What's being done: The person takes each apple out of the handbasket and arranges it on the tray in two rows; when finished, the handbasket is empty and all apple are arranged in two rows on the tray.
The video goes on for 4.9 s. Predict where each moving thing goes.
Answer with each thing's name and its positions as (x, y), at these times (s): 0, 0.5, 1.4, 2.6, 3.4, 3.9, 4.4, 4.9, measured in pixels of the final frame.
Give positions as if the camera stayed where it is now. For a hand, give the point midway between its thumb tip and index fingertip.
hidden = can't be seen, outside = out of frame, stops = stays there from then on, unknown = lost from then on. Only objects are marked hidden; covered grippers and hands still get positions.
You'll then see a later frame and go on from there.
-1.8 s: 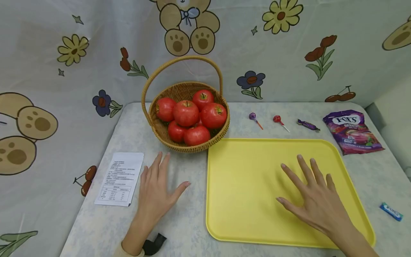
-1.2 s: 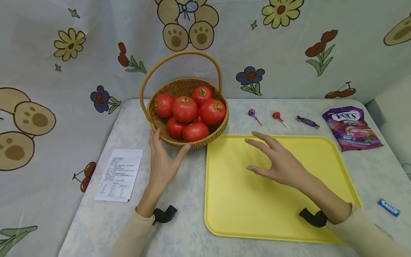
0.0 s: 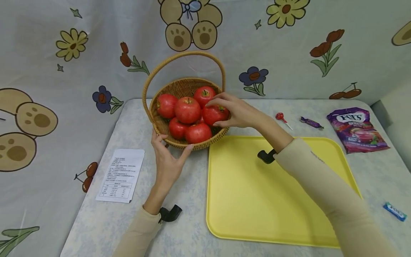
red apple: (216, 114) (216, 115) (216, 112) (248, 154) (243, 157) (243, 156) (241, 154) (241, 154)
right hand: (214, 116) (212, 118) (212, 117) (245, 158) (241, 160) (241, 160) (239, 154) (218, 122)

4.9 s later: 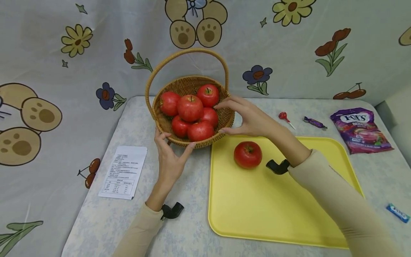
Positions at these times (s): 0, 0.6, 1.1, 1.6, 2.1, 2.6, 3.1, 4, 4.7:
red apple: (190, 108) (190, 108) (189, 108) (190, 108) (194, 107) (217, 108) (252, 123) (277, 151) (278, 155)
right hand: (221, 121) (196, 107) (189, 107) (186, 108) (191, 107) (217, 109) (254, 126) (278, 155) (278, 159)

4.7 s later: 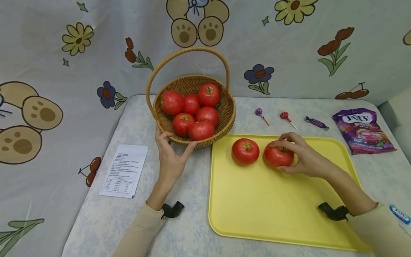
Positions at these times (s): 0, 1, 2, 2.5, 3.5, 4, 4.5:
red apple: (202, 130) (202, 130) (202, 130) (200, 130) (200, 130) (206, 118) (220, 111)
right hand: (279, 159) (279, 161) (204, 125) (197, 131) (197, 132) (203, 119) (218, 113)

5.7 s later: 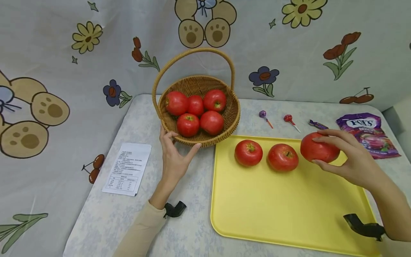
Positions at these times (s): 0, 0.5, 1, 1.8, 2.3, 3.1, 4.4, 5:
red apple: (320, 148) (318, 160) (316, 161) (316, 164) (315, 164) (311, 165) stops
right hand: (321, 155) (317, 165) (316, 167) (315, 170) (314, 172) (308, 150) (207, 105) (211, 107)

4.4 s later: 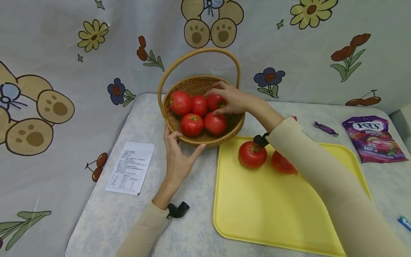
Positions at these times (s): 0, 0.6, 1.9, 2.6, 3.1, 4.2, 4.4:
red apple: (216, 103) (216, 104) (217, 105) (217, 105) (220, 100) (310, 130) (336, 138)
right hand: (212, 105) (216, 107) (218, 109) (217, 108) (218, 102) (318, 130) (345, 138)

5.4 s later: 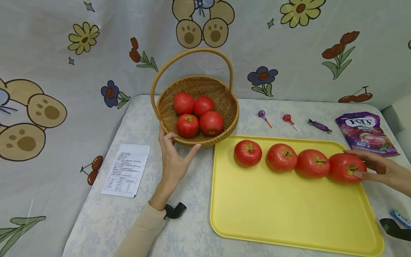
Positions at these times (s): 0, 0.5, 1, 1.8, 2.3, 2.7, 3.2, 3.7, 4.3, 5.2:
right hand: (352, 163) (351, 160) (351, 164) (352, 160) (331, 142) (279, 127) (222, 117) (207, 122) (207, 121) (209, 127)

